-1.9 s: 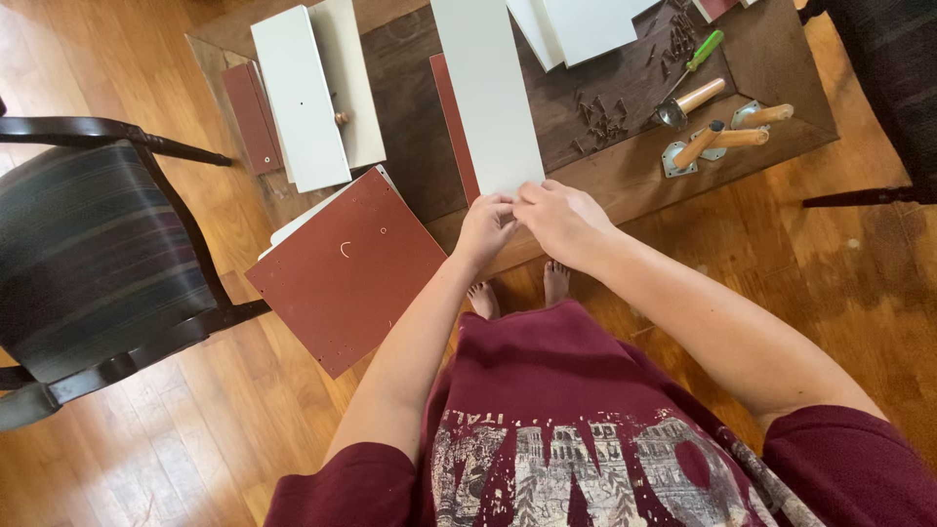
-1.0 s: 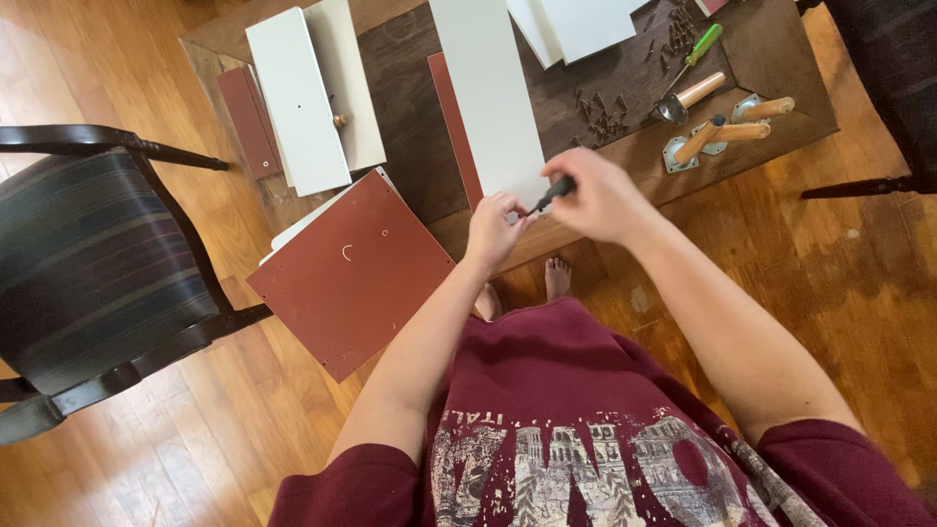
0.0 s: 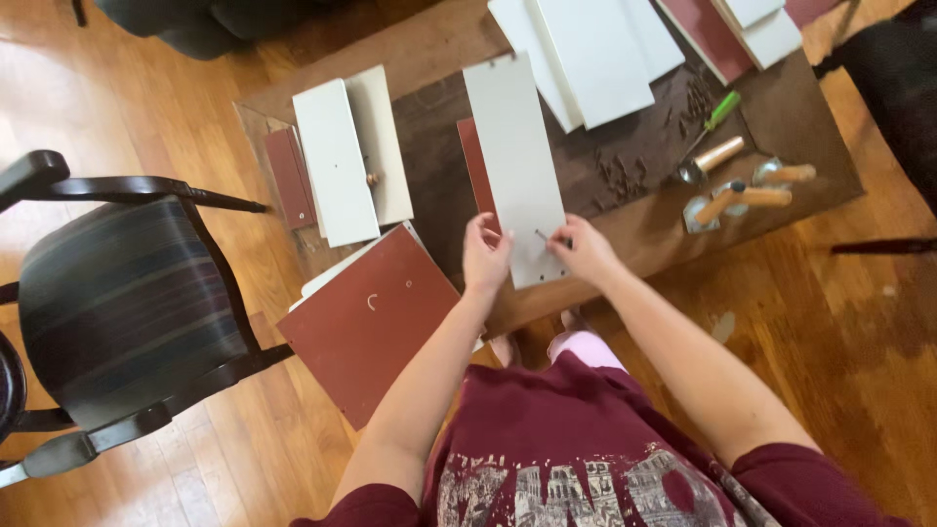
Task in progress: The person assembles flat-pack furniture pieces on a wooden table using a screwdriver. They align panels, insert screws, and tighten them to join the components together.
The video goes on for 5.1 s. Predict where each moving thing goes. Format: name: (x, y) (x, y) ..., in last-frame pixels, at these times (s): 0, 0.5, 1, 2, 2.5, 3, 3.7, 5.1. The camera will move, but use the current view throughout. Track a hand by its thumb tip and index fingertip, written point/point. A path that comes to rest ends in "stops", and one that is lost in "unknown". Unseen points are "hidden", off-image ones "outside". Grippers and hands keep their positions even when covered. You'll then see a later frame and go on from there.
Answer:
long white panel with end holes: (515, 168) (475, 146) (468, 141) (493, 179) (486, 167) stops
red-brown and cream drawer frame: (477, 173) (476, 184) (461, 81) (469, 117) stops
black-handled screwdriver: (522, 246) (509, 242) (554, 202) (622, 109) (613, 102) (612, 102) (611, 94) (591, 113)
dark metal screw: (492, 63) (492, 63) (492, 63) (492, 63) (492, 63) (584, 107) (581, 108) (583, 117)
left hand: (512, 234)/(489, 216) (504, 193)/(453, 132) (484, 232)/(457, 164) (490, 242)/(508, 167) (482, 225)/(508, 150) (480, 222)/(506, 145) stops
right hand: (548, 245)/(553, 243) (518, 257)/(517, 253) (555, 202)/(558, 200) (623, 96)/(611, 90) (616, 91)/(602, 85) (613, 93)/(602, 87) (606, 83)/(610, 76) (594, 95)/(622, 93)

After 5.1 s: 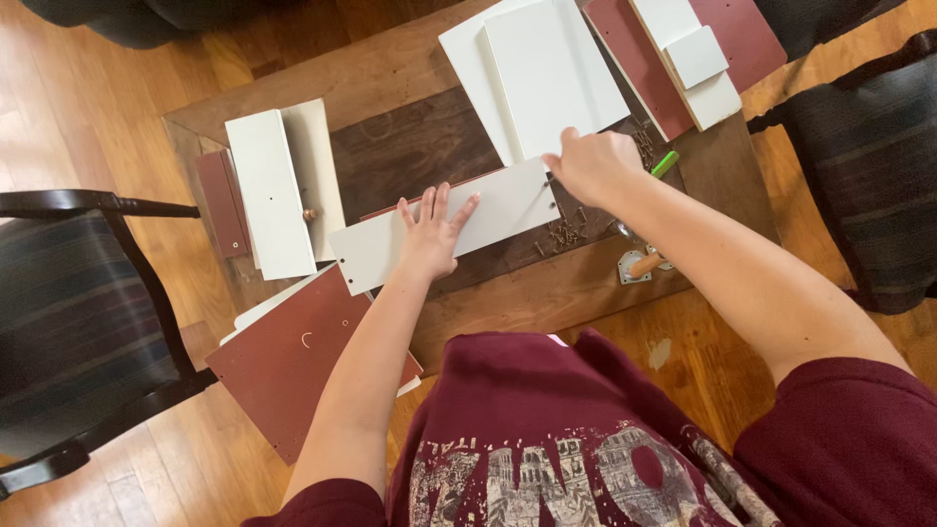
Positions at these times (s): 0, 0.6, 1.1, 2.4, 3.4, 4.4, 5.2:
right hand: (557, 163)/(584, 161) (561, 160)/(572, 163) (566, 183)/(546, 176) (571, 158)/(590, 163) (567, 168)/(578, 170) (579, 177)/(569, 171) (563, 182)/(553, 176)

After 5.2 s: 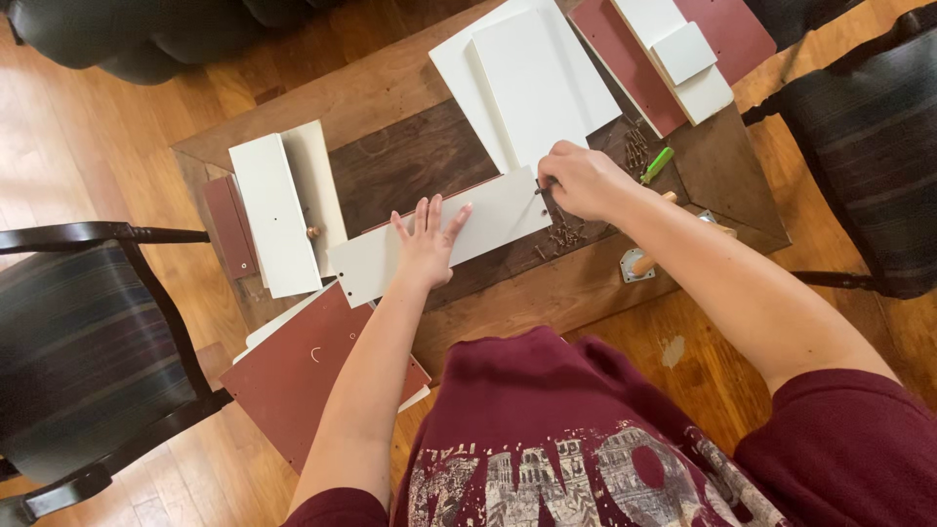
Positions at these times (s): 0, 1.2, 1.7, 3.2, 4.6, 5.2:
black-handled screwdriver: (548, 184) hidden (571, 166) (594, 193) (571, 207) (568, 205)
left hand: (434, 268)/(469, 205) (442, 273)/(469, 205) (463, 262)/(475, 180) (455, 259)/(488, 185) stops
right hand: (554, 185)/(544, 180) (548, 198)/(539, 189) (569, 162)/(569, 161) (586, 187)/(588, 183) (573, 192)/(593, 199) (587, 207)/(569, 199)

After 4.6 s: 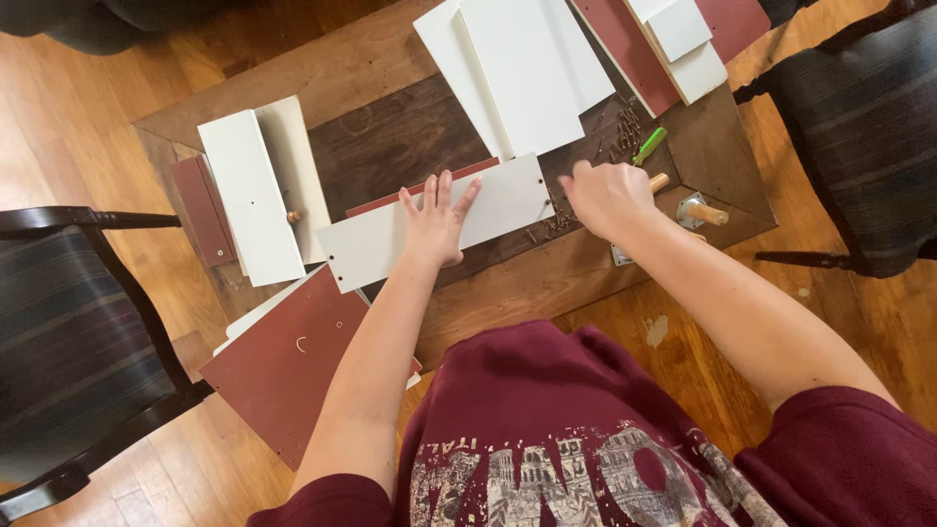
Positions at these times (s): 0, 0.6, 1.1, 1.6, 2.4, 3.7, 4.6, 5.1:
black-handled screwdriver: (564, 196) (561, 195) (558, 195) (553, 197) (563, 195) (548, 188) (532, 199) (579, 160)
dark metal screw: (548, 202) (549, 201) (548, 202) (547, 200) (546, 198) hidden hidden (538, 176)
left hand: (448, 255)/(479, 178) (448, 253)/(478, 177) (448, 253)/(478, 176) (450, 255)/(475, 176) (446, 255)/(473, 177) (452, 258)/(474, 177) (500, 232)/(539, 170) (495, 221)/(535, 159)
right hand: (566, 181)/(586, 187) (581, 197)/(563, 189) (572, 193)/(556, 189) (569, 201)/(555, 191) (572, 190)/(588, 198) (542, 196)/(558, 195) (543, 201)/(540, 181) (568, 159)/(568, 160)

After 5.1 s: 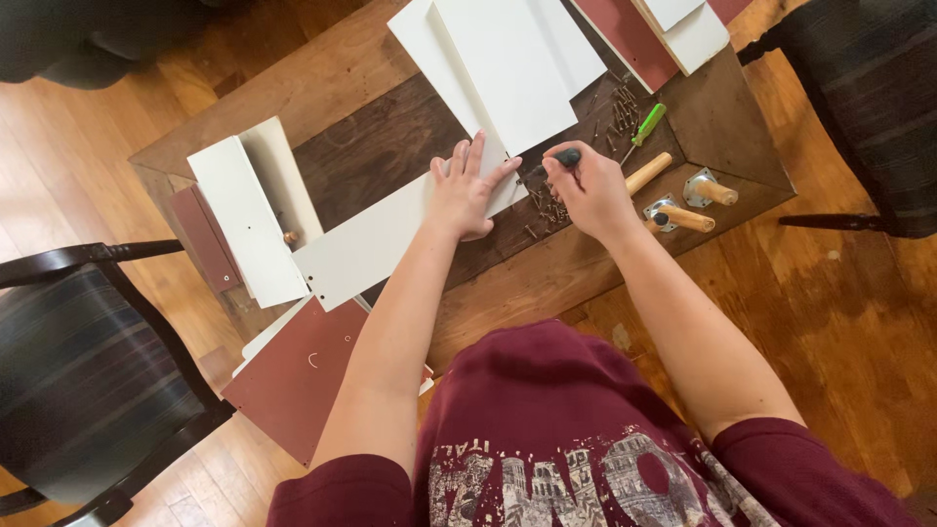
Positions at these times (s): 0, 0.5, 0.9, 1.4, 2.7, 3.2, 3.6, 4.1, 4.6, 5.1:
long white panel with end holes: (410, 227) (410, 228) (409, 224) (410, 226) (412, 229) (412, 244) (413, 246) (408, 261) (349, 223) (374, 192)
red-brown and cream drawer frame: (402, 199) (402, 199) (402, 199) (402, 199) (402, 199) (402, 199) (406, 199) (439, 281) (440, 260) (453, 256)
black-handled screwdriver: (561, 161) (551, 162) (536, 164) (535, 160) hidden hidden hidden (524, 275) (560, 260) (585, 276)
dark metal screw: (520, 181) (518, 180) (518, 182) (518, 183) (520, 185) (537, 203) hidden hidden hidden hidden
left hand: (483, 227)/(518, 160) (481, 227)/(519, 161) (483, 226)/(519, 161) (482, 228)/(520, 164) (482, 231)/(516, 169) (483, 238)/(515, 169) (484, 235)/(510, 162) (457, 243)/(453, 162) (386, 173)/(358, 107) (407, 141)/(385, 93)
right hand: (548, 162)/(549, 161) (540, 168)/(548, 156) (538, 168)/(546, 150) (536, 158)/(544, 148) (544, 180)/(542, 174) (537, 203)/(542, 205) (520, 224)/(518, 188) (508, 224)/(507, 212) (549, 222)/(544, 215) (572, 234)/(566, 226)

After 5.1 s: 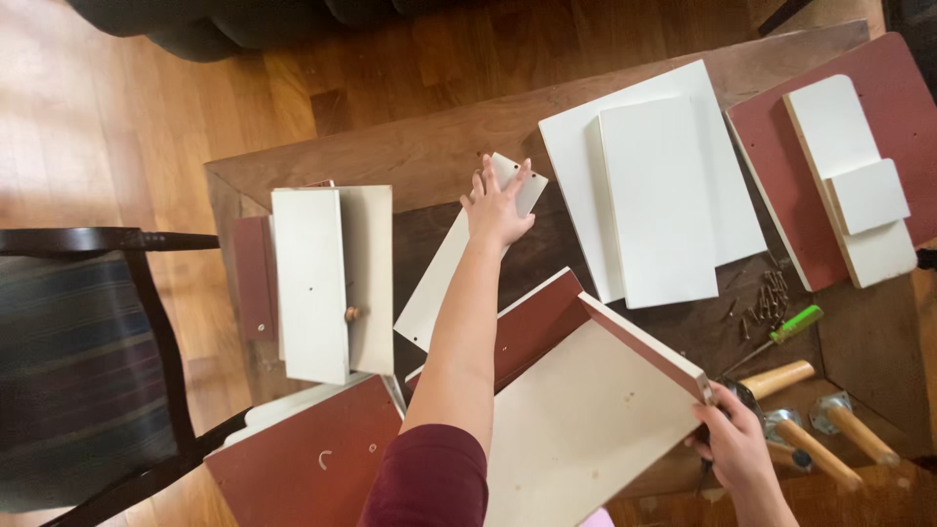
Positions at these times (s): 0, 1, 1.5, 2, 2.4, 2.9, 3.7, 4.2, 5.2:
long white panel with end holes: (466, 253) (485, 260) stops
red-brown and cream drawer frame: (564, 403) (559, 433) (558, 439) (575, 418) stops
black-handled screwdriver: (704, 465) (704, 460) (580, 424) (480, 394) (485, 399) (489, 405) stops
left hand: (532, 222)/(528, 162) (463, 442)/(445, 401) (457, 432)/(461, 429) (452, 436)/(465, 435) (449, 412)/(465, 418) (449, 414)/(469, 416) stops
right hand: (700, 406)/(690, 387) (685, 378)/(684, 363) (714, 423)/(750, 393) (485, 375)/(492, 385) (501, 392)/(494, 388) (498, 392)/(495, 400) (484, 408)/(490, 403) (489, 412)/(492, 397) (497, 412)/(504, 411)

